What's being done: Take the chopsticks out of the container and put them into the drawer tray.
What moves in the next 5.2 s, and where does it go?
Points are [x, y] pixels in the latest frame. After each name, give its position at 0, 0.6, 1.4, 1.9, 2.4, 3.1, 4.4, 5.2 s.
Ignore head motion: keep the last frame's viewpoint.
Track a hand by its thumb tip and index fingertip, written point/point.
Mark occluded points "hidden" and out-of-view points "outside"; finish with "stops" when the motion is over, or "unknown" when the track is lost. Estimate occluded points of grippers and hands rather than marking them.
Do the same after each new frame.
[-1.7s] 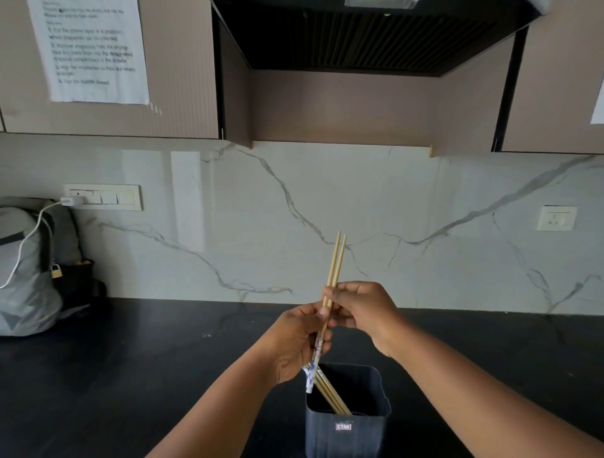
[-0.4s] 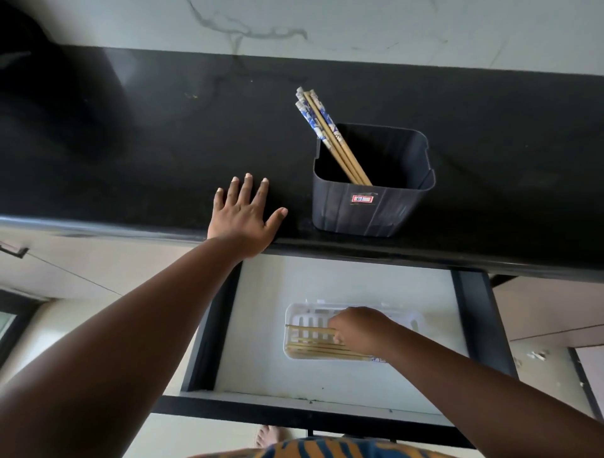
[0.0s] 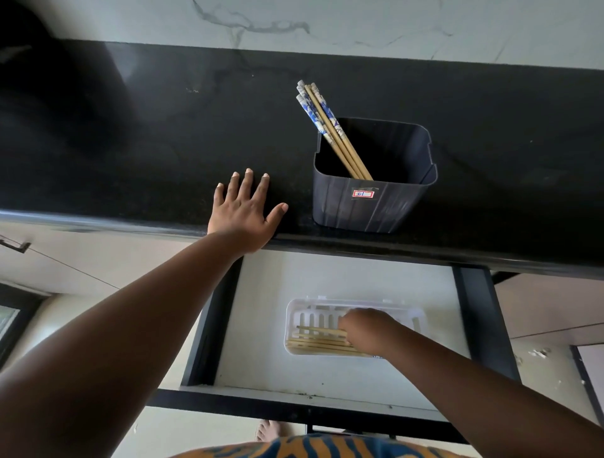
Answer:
pair of wooden chopsticks with blue-white ends: [338, 332] [334, 335] [356, 346] hidden hidden hidden hidden hidden
pair of wooden chopsticks with blue-white ends: hidden hidden hidden [346, 141] [350, 140] [390, 86] outside outside
left hand: [282, 203]/[264, 173] [282, 203]/[264, 173] [282, 203]/[262, 171] [282, 204]/[263, 170] [282, 203]/[263, 168] [287, 204]/[261, 169] [392, 52]/[448, 16] outside
right hand: [354, 332]/[354, 335] [351, 330]/[335, 329] [367, 249]/[363, 244] [351, 157]/[360, 158] [346, 163]/[350, 157] [373, 95]/[373, 86] outside outside

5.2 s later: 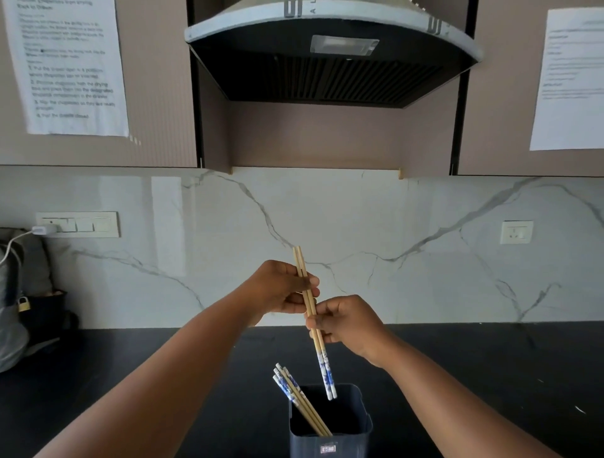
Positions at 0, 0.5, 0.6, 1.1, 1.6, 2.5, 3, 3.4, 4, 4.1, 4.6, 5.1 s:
pair of wooden chopsticks with blue-white ends: [314, 323] [304, 447] outside outside outside outside outside hidden hidden hidden hidden hidden
pair of wooden chopsticks with blue-white ends: hidden hidden hidden hidden hidden hidden hidden [307, 403] [313, 400] [316, 397] [333, 351] [304, 353]
left hand: [319, 280]/[315, 284] [261, 339]/[258, 340] [259, 376]/[247, 367] [257, 457]/[238, 426] [258, 457]/[239, 426] [258, 456]/[239, 426] [259, 455]/[240, 424] [258, 453]/[239, 422] [258, 453]/[238, 422] [258, 452]/[238, 422] [257, 451]/[238, 420] [290, 375]/[309, 364]
right hand: [306, 322]/[304, 321] [300, 456]/[302, 451] outside outside outside outside outside [310, 410]/[313, 400] [311, 413]/[309, 411] [314, 409]/[311, 407] [324, 350]/[322, 343] [299, 330]/[296, 335]

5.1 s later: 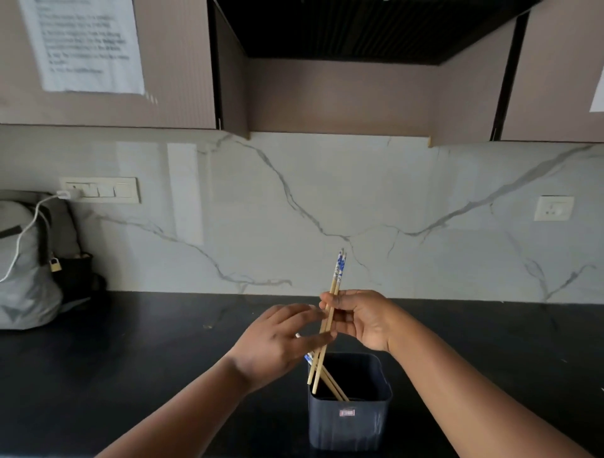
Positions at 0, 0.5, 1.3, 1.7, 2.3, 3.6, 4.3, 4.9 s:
pair of wooden chopsticks with blue-white ends: [327, 321] [312, 293] [316, 320] [318, 329] outside outside outside hidden
left hand: [313, 342]/[333, 332] [315, 280]/[324, 278] [322, 275]/[320, 278] [320, 283]/[317, 287] [264, 330]/[269, 345] [280, 420]/[263, 392] stops
right hand: [322, 299]/[319, 303] [316, 316]/[314, 309] [306, 360]/[301, 352] [311, 355]/[307, 349] outside outside [341, 354]/[336, 352] [326, 380]/[324, 380]

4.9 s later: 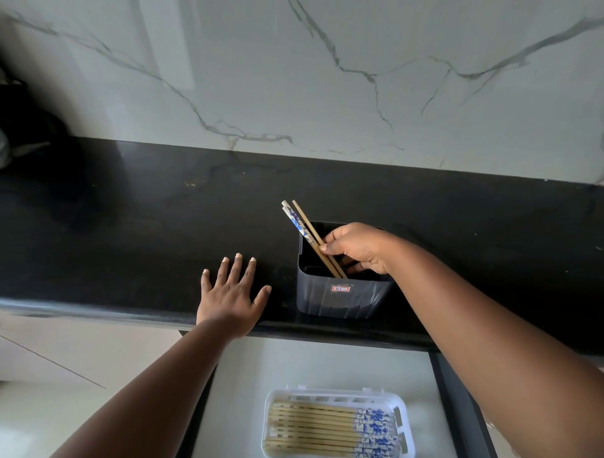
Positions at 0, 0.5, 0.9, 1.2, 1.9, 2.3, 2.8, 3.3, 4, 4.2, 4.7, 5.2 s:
pair of wooden chopsticks with blue-white ends: [318, 241] [320, 241] [347, 200] [361, 142] [320, 139] [295, 168] [322, 241] [328, 308] [320, 424] [316, 425] [326, 427] hidden
left hand: [266, 285]/[251, 255] [266, 284]/[250, 255] [265, 284]/[249, 254] [269, 252]/[256, 215] [297, 122]/[332, 119] [313, 115]/[313, 112] [332, 191]/[336, 193] [301, 263]/[294, 247] [265, 306]/[254, 262] stops
right hand: [321, 251]/[318, 252] [321, 249]/[316, 248] [339, 194]/[334, 190] [354, 125]/[344, 123] [317, 84]/[306, 89] [301, 139]/[290, 129] [316, 207]/[317, 198] [317, 299]/[318, 293] [339, 426]/[338, 438] [337, 429]/[334, 442] [328, 392]/[321, 376] [321, 245]/[337, 247]

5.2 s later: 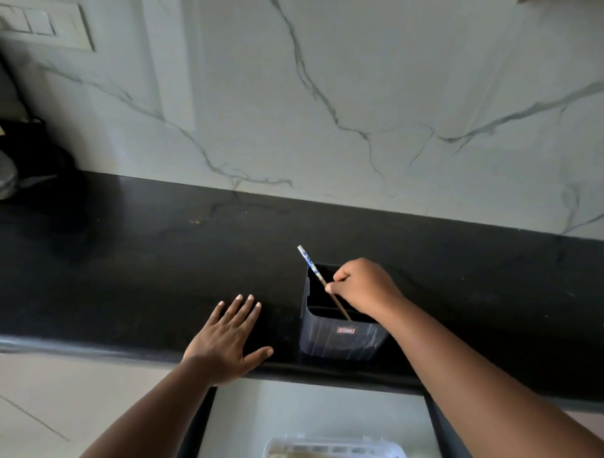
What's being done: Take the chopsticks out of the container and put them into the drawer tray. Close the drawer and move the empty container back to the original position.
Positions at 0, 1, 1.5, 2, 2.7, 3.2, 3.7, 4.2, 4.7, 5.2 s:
single wooden chopstick with blue-white end: [326, 284] [322, 198] [309, 188] [310, 343] outside hidden hidden hidden hidden hidden
kitchen drawer with black handle: [319, 423] [319, 423] [319, 423] [319, 423] [319, 423] [319, 423] [319, 423] outside outside [334, 435]
left hand: [270, 346]/[258, 298] [308, 199]/[321, 187] [305, 131]/[302, 143] [254, 237]/[262, 268] [268, 329]/[257, 300] [265, 339]/[254, 308] outside/[259, 411] outside outside [304, 427]/[276, 360]
right hand: [326, 287]/[340, 289] [321, 155]/[310, 172] [306, 190]/[298, 208] [321, 366]/[322, 367] outside outside outside outside outside [398, 442]/[399, 385]

